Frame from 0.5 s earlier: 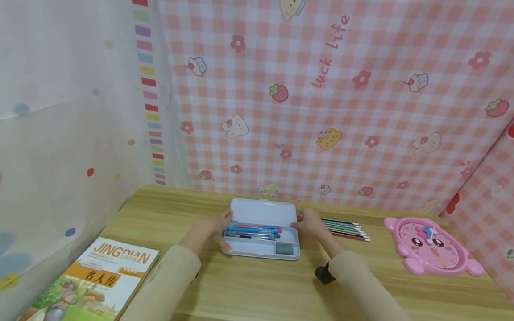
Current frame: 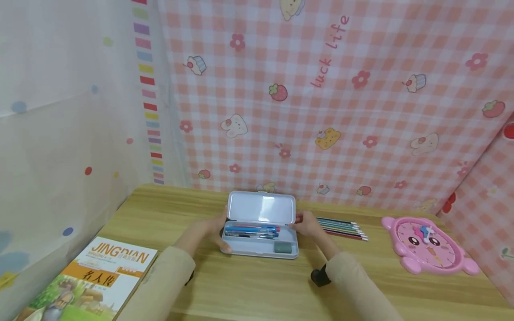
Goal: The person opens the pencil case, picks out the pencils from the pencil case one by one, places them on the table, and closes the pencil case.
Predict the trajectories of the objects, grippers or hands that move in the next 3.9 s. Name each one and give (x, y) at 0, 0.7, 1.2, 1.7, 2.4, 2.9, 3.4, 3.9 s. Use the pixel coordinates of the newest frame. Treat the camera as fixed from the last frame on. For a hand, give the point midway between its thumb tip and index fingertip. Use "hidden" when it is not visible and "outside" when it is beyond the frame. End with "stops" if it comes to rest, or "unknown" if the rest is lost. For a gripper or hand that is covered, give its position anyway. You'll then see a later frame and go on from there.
left hand: (229, 223) (231, 211) (230, 215) (228, 215) (229, 206) (231, 203) (230, 207) unknown
right hand: (288, 219) (290, 219) (290, 217) (295, 199) (297, 197) (295, 200) (294, 211) unknown

